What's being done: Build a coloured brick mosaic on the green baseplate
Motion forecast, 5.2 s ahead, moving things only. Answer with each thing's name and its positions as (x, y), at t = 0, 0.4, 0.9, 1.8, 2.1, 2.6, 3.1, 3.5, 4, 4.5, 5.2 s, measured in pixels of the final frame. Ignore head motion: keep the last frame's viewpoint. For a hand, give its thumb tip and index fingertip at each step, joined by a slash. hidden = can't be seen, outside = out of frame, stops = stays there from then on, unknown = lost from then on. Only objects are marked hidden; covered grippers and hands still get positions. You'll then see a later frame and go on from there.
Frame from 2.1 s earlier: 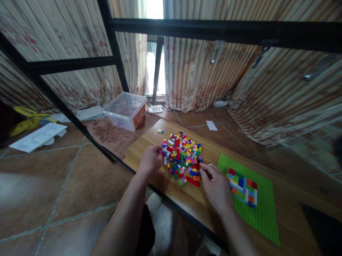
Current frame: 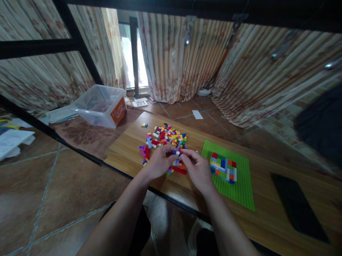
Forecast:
small lilac brick: (180, 152) (181, 155) (183, 152) (181, 156) (181, 156) (182, 156) (185, 158) (218, 160) (233, 180) stops
small white brick piece: (177, 153) (177, 154) (177, 151) (180, 148) (179, 145) (180, 145) (183, 147) (178, 149) hidden hidden (186, 155)
left hand: (179, 156)/(180, 155) (182, 158)/(182, 156) (178, 154)/(178, 156) (181, 150)/(180, 153) (181, 149)/(180, 151) (183, 149)/(181, 147) (189, 153)/(186, 150) (181, 152)/(180, 148) (182, 153)/(182, 149) (183, 153)/(182, 149) (189, 153)/(187, 148)
right hand: (182, 156)/(179, 152) (182, 157)/(179, 156) (185, 153)/(182, 152) (183, 156)/(182, 155) (186, 153)/(184, 153) (184, 152)/(181, 156) (189, 154)/(187, 160) (220, 162)/(216, 162) (236, 180)/(235, 180) (232, 177)/(234, 179) (254, 170)/(253, 174)

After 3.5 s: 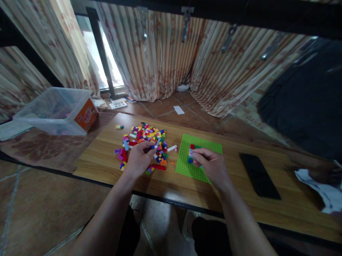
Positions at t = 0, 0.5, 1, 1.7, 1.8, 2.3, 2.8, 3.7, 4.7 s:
small lilac brick: (191, 151) (208, 167) (205, 166) (207, 165) (207, 165) hidden hidden hidden hidden
small white brick piece: (155, 147) hidden hidden (162, 152) (165, 152) (176, 158) (180, 161) (176, 157) (175, 159)
small green brick: hidden hidden hidden hidden hidden (178, 155) (182, 156) (210, 167) (207, 164)
left hand: (158, 150)/(157, 146) (159, 150)/(159, 147) (160, 151)/(160, 146) (164, 150)/(164, 145) (167, 152)/(166, 146) (178, 159)/(178, 150) (182, 162)/(182, 151) (179, 158)/(179, 153) (178, 158)/(179, 154)
right hand: (193, 154)/(191, 154) (210, 167)/(210, 167) (207, 165)/(209, 166) (223, 155)/(224, 158) (221, 153)/(221, 156) (181, 157)/(179, 154) (181, 158)/(179, 160) (211, 167)/(211, 167) (207, 163)/(211, 165)

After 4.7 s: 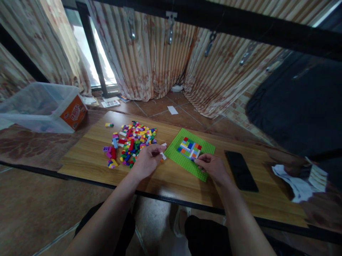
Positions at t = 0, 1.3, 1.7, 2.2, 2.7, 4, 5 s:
green baseplate with brick mosaic: (190, 153) (192, 162) (195, 164) (195, 163) (184, 165) stops
small white brick piece: (163, 156) (154, 149) (153, 148) (152, 148) (148, 146) hidden hidden
left hand: (166, 155)/(167, 151) (153, 149)/(155, 144) (152, 148)/(155, 143) (152, 148)/(155, 144) (148, 146)/(150, 141) (125, 145)/(130, 139) (119, 128)/(123, 127)
right hand: (194, 160)/(198, 162) (201, 167)/(193, 148) (192, 165)/(193, 148) (193, 152)/(208, 149) (183, 157)/(194, 152) unknown

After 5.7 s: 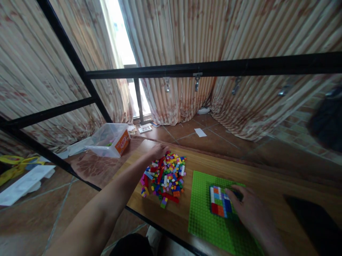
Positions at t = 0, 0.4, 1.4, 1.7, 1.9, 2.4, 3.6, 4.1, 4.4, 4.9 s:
small orange brick: hidden hidden (197, 179) (212, 188) (211, 187) (206, 185) (219, 184) (213, 184) stops
small yellow brick: hidden hidden (199, 177) (208, 187) (208, 185) (202, 184) hidden hidden hidden hidden
left hand: (169, 148)/(168, 153) (161, 152)/(160, 156) (199, 183)/(198, 168) (215, 192)/(212, 179) (214, 189)/(211, 183) (204, 183)/(204, 181) (182, 171)/(187, 165) (207, 191)/(209, 177) (208, 193)/(207, 175) (211, 198)/(208, 177)
right hand: (228, 188)/(231, 188) (228, 189)/(230, 188) (221, 184)/(216, 177) (211, 190)/(208, 186) (209, 188)/(207, 185) (209, 183)/(206, 180) (220, 186)/(215, 181) (215, 186)/(211, 184) stops

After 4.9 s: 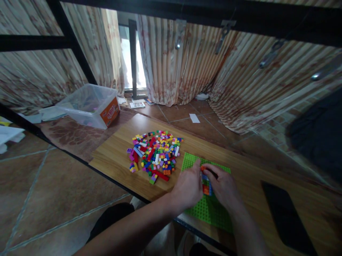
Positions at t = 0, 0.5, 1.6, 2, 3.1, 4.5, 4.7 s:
long white brick: (177, 151) (177, 151) (177, 151) (177, 151) hidden (178, 150) (192, 154)
left hand: (200, 179)/(200, 160) (199, 181)/(199, 162) (201, 179)/(200, 159) (201, 181)/(201, 161) (179, 155)/(179, 145) (178, 148)/(180, 143) (191, 153)/(193, 151)
right hand: (205, 170)/(200, 168) (205, 169)/(200, 167) (206, 168)/(201, 166) (203, 167)/(201, 167) (205, 167)/(203, 166) (207, 165)/(204, 163) (213, 163)/(209, 160)

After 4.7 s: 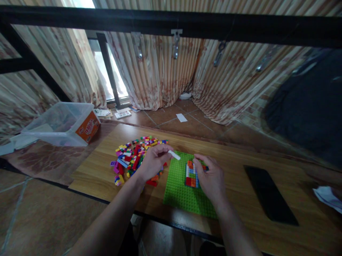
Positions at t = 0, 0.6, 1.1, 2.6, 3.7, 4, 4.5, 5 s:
long white brick: (174, 155) (204, 159) (197, 164) stops
left hand: (173, 155)/(175, 152) (185, 161)/(188, 155) (187, 164)/(192, 157) (189, 167)/(199, 166) (192, 162)/(195, 158) (191, 161)/(196, 158) (191, 161)/(196, 159) (190, 163)/(194, 157)
right hand: (195, 160)/(192, 157) (210, 162)/(205, 160) (202, 164)/(197, 165) (201, 165)/(196, 164) (200, 165)/(196, 164) (200, 164)/(195, 164) (200, 165)/(197, 162) (202, 163)/(198, 163)

